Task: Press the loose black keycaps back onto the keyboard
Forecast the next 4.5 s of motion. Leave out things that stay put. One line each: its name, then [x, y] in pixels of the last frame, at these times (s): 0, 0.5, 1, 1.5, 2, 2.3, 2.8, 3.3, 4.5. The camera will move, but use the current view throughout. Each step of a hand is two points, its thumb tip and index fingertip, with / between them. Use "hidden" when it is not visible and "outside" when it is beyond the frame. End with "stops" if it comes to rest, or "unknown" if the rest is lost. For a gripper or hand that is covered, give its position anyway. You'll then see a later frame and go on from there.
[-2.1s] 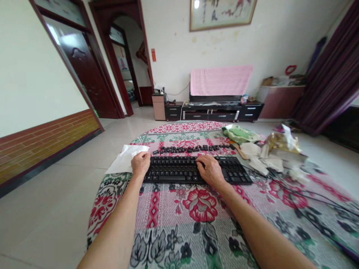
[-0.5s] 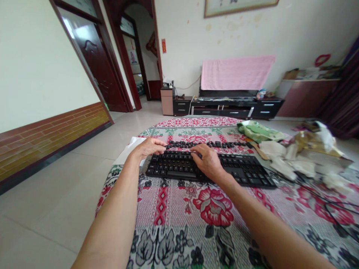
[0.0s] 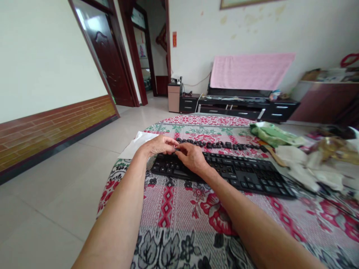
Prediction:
black keyboard: [216, 171] [214, 169] [224, 167] [222, 163] stops
black keycap: [176, 149] hidden hidden hidden [182, 150] [172, 152] [177, 150] [171, 153] [170, 156]
left hand: [174, 149]/[179, 145] [174, 151]/[170, 152] [180, 150]/[177, 153] [176, 147]/[174, 150] [172, 144]/[169, 146] [170, 152]/[170, 154] [175, 149]/[174, 153] [168, 154]/[168, 155] [167, 156]/[167, 157]
right hand: [178, 152]/[177, 149] [240, 162]/[239, 157] [243, 161]/[242, 155] [237, 156]/[236, 152] [185, 151]/[182, 150] [174, 154]/[171, 153] [181, 151]/[177, 149] [175, 156]/[172, 156] [173, 158]/[172, 157]

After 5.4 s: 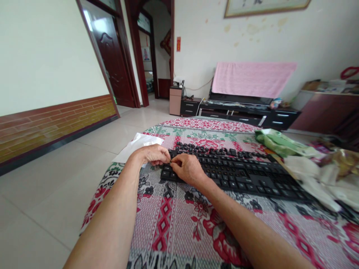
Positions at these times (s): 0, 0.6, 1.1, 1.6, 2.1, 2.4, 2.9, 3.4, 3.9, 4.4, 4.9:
black keycap: hidden hidden hidden [177, 145] [175, 147] [183, 149] [179, 155] [176, 161] stops
left hand: [169, 162]/[169, 162] [169, 163]/[167, 163] [169, 162]/[165, 162] [177, 148]/[177, 146] [176, 147]/[175, 146] [181, 150]/[180, 151] [178, 154]/[177, 156] [175, 157]/[173, 158] [174, 163]/[173, 162] [174, 164]/[172, 163] [180, 144]/[183, 145]
right hand: [174, 164]/[172, 165] [174, 164]/[172, 165] [178, 159]/[174, 163] [197, 148]/[193, 151] [195, 149]/[191, 151] [186, 153]/[183, 149] [182, 159]/[179, 157] [179, 165]/[177, 165] [178, 166]/[178, 167] [179, 164]/[178, 167] [198, 145]/[195, 148]

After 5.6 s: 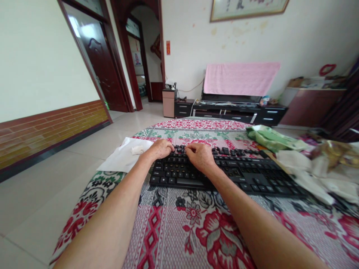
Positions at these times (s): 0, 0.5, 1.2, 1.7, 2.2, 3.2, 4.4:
black keycap: hidden hidden [171, 149] [172, 150] [187, 148] [184, 160] [171, 168]
left hand: [169, 149]/[174, 151] [165, 150]/[170, 152] [163, 148]/[167, 149] [163, 148]/[167, 149] [164, 148]/[169, 150] [170, 150]/[173, 152] [168, 150]/[173, 152]
right hand: [188, 150]/[185, 151] [194, 139]/[192, 138] [173, 150]/[173, 149] [173, 150]/[174, 150] [190, 149]/[188, 151] [189, 162]/[191, 167] [174, 169]/[175, 172]

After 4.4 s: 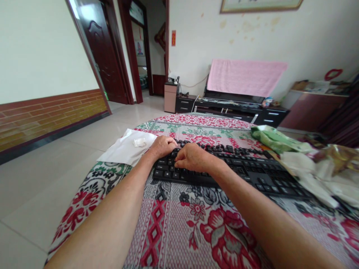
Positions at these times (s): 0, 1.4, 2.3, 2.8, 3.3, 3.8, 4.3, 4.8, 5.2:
black keycap: hidden [188, 144] [179, 142] [182, 144] [183, 148] [183, 161] [182, 164] [182, 163] hidden
left hand: [173, 145]/[177, 147] [173, 152]/[181, 145] [173, 149]/[176, 147] [183, 141]/[182, 144] [186, 148]/[186, 146] [181, 151]/[183, 150] [181, 163]/[179, 163] [183, 155]/[179, 156] [177, 142]/[175, 145]
right hand: [180, 164]/[179, 167] [196, 144]/[191, 146] [181, 144]/[182, 145] [183, 146]/[183, 145] [186, 153]/[182, 152] [188, 164]/[186, 164] [186, 167]/[187, 167] [198, 147]/[196, 151] [214, 144]/[210, 144]

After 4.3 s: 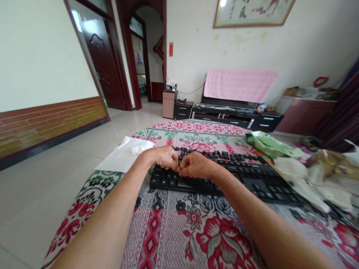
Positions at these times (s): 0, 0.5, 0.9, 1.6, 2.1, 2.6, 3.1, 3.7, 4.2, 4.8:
black keycap: hidden hidden hidden hidden hidden hidden hidden [207, 154] [212, 151] [192, 164]
left hand: [177, 170]/[176, 170] [179, 162]/[175, 163] [174, 150]/[172, 152] [173, 153]/[168, 157] [172, 153]/[169, 158] [170, 151]/[166, 155] [169, 150]/[168, 153] [171, 151]/[171, 153] [169, 151]/[172, 152] [172, 152]/[174, 153]
right hand: [182, 174]/[183, 175] [194, 154]/[192, 158] [210, 150]/[206, 150] [195, 151]/[191, 150] [184, 152]/[183, 153] [199, 154]/[197, 156] [198, 158]/[196, 160] [208, 154]/[206, 156] [214, 152]/[212, 154] [196, 166]/[193, 169]

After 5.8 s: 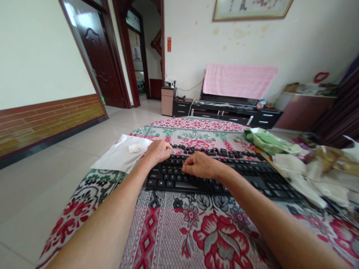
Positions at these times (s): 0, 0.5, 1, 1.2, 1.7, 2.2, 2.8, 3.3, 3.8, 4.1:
left hand: [169, 150]/[172, 151] [169, 149]/[172, 151] [162, 147]/[163, 149] [163, 148]/[163, 149] [163, 147]/[164, 149] [165, 147]/[167, 148] stops
right hand: [186, 170]/[193, 176] [187, 170]/[191, 176] [187, 172]/[191, 176] [187, 171]/[192, 176] [187, 171]/[191, 177] [185, 171]/[190, 175] [185, 172]/[191, 176] [185, 172]/[187, 175] [185, 171]/[188, 176] [187, 166]/[188, 170]

